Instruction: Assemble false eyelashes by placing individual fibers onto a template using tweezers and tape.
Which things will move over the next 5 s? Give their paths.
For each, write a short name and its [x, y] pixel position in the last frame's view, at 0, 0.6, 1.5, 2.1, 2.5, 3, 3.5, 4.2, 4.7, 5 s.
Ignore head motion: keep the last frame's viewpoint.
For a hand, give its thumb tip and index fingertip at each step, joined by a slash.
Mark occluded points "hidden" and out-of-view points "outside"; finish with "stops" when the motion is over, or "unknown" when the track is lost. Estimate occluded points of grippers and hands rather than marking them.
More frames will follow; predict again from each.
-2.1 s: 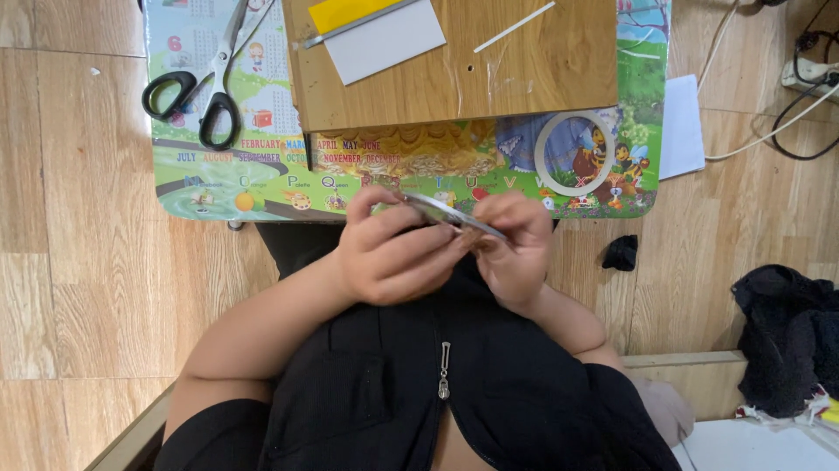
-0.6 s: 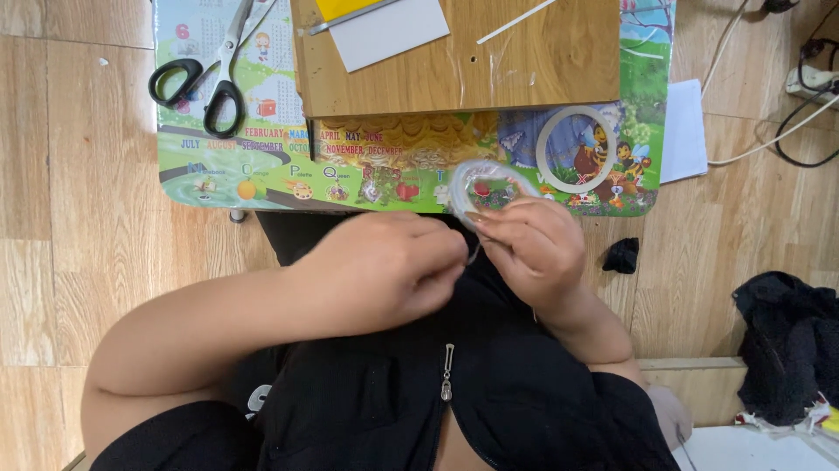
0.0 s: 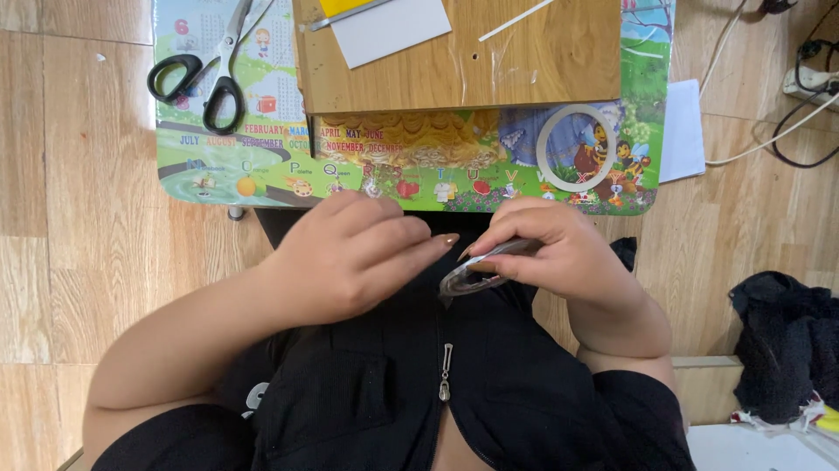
thin tape roll in clear plastic wrap: [488, 266] [486, 261] [479, 301] [534, 271] [574, 48] outside outside [560, 51] [541, 64] [540, 71]
left hand: [423, 257]/[446, 240] [452, 263]/[443, 261] [426, 285]/[423, 283] [406, 268]/[417, 270] [344, 98]/[351, 104] [347, 28]/[360, 32] [358, 49]/[379, 48] [431, 112]/[418, 105] [448, 66]/[422, 45] [438, 65]/[419, 44]
right hand: [477, 263]/[471, 256] [476, 254]/[490, 229] [480, 300]/[432, 222] [564, 292]/[532, 271] [639, 59]/[589, 76] outside/[590, 43] outside/[598, 32] [610, 58]/[576, 68] [583, 87]/[538, 102] [580, 101]/[541, 107]

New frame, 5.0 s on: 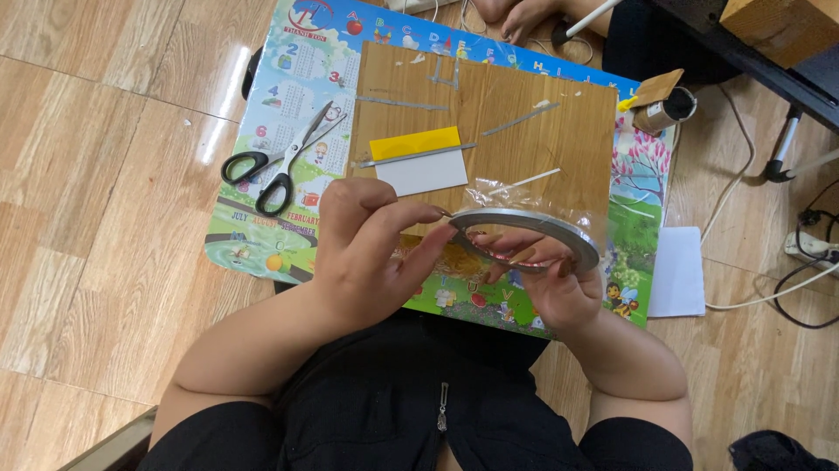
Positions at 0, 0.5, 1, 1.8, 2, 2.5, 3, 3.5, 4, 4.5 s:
thin tape roll in clear plastic wrap: [524, 241] [518, 242] [536, 229] [524, 241] [518, 240] [516, 237] [513, 236] [567, 230] [478, 238] [485, 263]
left hand: [444, 223]/[431, 210] [439, 213]/[431, 207] [445, 229]/[439, 221] [452, 215]/[442, 206] [440, 202]/[441, 200] [432, 211]/[444, 197] [437, 209]/[442, 202] [458, 247]/[452, 229] [406, 223]/[415, 214] [444, 262]/[445, 246]
right hand: [558, 264]/[526, 261] [547, 273]/[515, 272] [587, 258]/[546, 252] [559, 273]/[523, 270] [550, 276]/[514, 270] [551, 259]/[516, 262] [549, 266]/[523, 263] [611, 260]/[581, 262] [599, 301]/[594, 152] [497, 267]/[492, 251]

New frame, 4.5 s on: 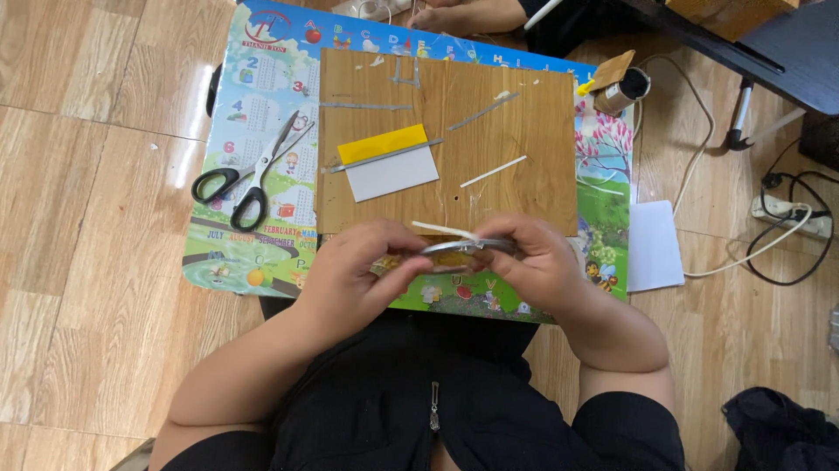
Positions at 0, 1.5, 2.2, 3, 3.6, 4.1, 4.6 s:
thin tape roll in clear plastic wrap: [465, 254] [531, 379] [528, 366] [509, 176] [507, 135] [454, 129] [459, 132]
left hand: [426, 256]/[424, 241] [455, 387]/[467, 386] [409, 391]/[390, 397] [331, 201]/[335, 219] [318, 161]/[310, 175] [323, 157]/[314, 170] [324, 157]/[319, 174]
right hand: [478, 256]/[471, 241] [542, 392]/[515, 375] [514, 375]/[489, 366] [518, 186]/[512, 163] [512, 143]/[531, 115] [484, 131]/[475, 126] [485, 138]/[490, 134]

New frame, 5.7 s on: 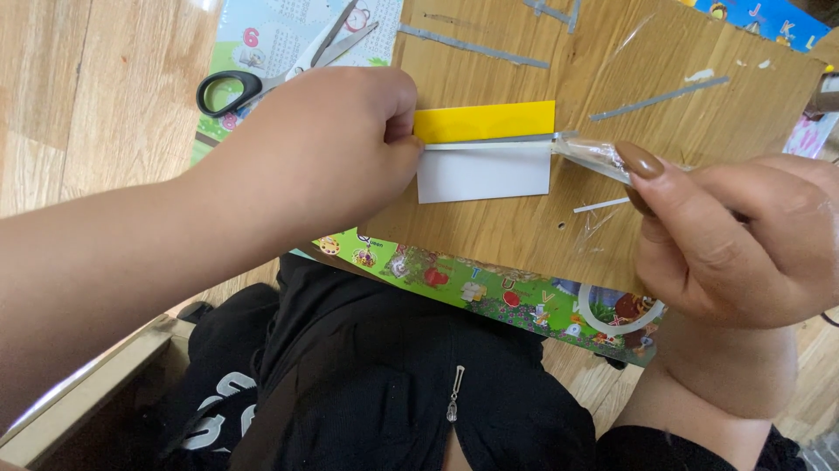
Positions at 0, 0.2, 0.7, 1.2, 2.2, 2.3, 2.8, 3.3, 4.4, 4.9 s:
thin tape roll in clear plastic wrap: [616, 164] [625, 170] [668, 206] [628, 305] [662, 192] [660, 176] [637, 175] [636, 175] [637, 162] [635, 170]
left hand: [383, 144]/[383, 158] [381, 148]/[381, 163] [402, 151]/[383, 169] [398, 199]/[384, 209] [405, 162]/[387, 172] [407, 153]/[385, 165] [398, 152]/[391, 164] [403, 149]/[387, 167] [392, 145]/[369, 124] [357, 110]/[377, 86]
right hand: [639, 164]/[641, 163] [652, 167]/[648, 172] [655, 247]/[696, 250] [587, 354]/[628, 331] [648, 241]/[668, 244] [653, 176]/[644, 215] [617, 161]/[603, 186] [608, 149]/[611, 180] [605, 142]/[600, 161] [617, 146]/[607, 178]

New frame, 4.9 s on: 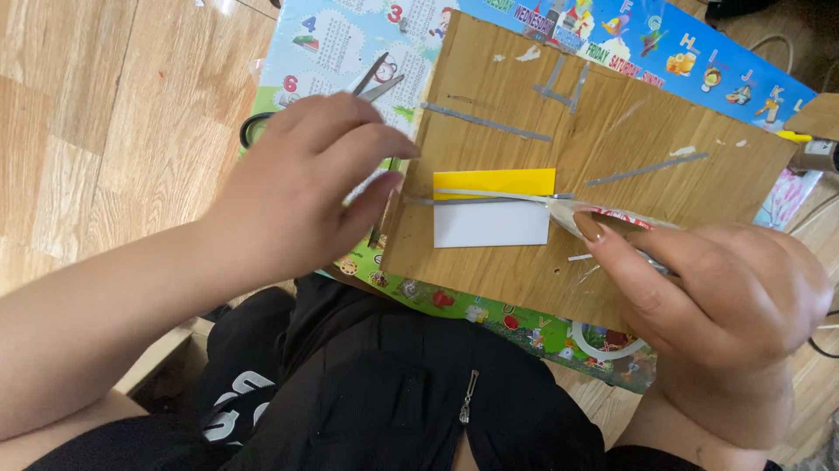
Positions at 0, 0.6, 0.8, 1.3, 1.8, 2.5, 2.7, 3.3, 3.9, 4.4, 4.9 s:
thin tape roll in clear plastic wrap: [619, 232] [616, 239] [618, 242] [621, 248] [620, 246] [621, 252] [620, 253] [619, 251] [616, 252] stops
black tweezers: [378, 225] [378, 225] [366, 203] [301, 287] [137, 277] [327, 102] [331, 100] [324, 109] [313, 129] [282, 176] [276, 186]
left hand: [386, 168]/[405, 152] [365, 241]/[378, 240] [362, 238]/[382, 239] [316, 260]/[315, 261] [242, 190]/[260, 160] [402, 134]/[413, 114] [405, 136]/[414, 123] [400, 143]/[401, 134] [404, 166]/[394, 151] [387, 195]/[367, 170] [377, 197]/[354, 175]
right hand: [605, 209]/[595, 238] [641, 256]/[608, 243] [622, 243]/[599, 245] [629, 246]/[594, 239] [643, 263]/[598, 247] [615, 242]/[599, 266] [614, 235]/[599, 273] [614, 232]/[607, 283] [607, 243]/[599, 284] [603, 245]/[590, 281] [611, 252]/[585, 276]

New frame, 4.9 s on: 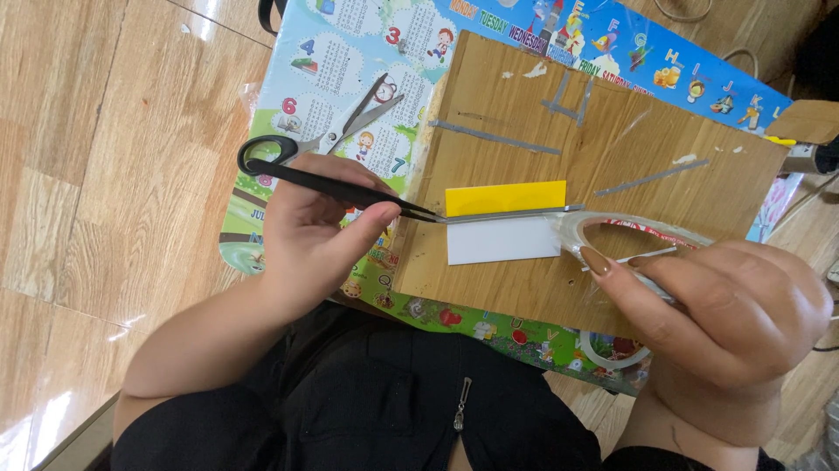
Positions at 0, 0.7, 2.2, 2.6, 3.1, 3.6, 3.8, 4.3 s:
black tweezers: [343, 190] [344, 223] [343, 222] [351, 217] [359, 219] [382, 236] stops
left hand: [392, 209]/[368, 188] [395, 235]/[366, 214] [388, 233]/[358, 214] [394, 231]/[365, 212] [408, 233]/[381, 216] [426, 246]/[400, 228] stops
right hand: [636, 253]/[611, 279] [623, 253]/[611, 281] [628, 259]/[609, 281] [625, 253]/[611, 284] [608, 266]/[609, 277] [594, 244]/[609, 261] stops

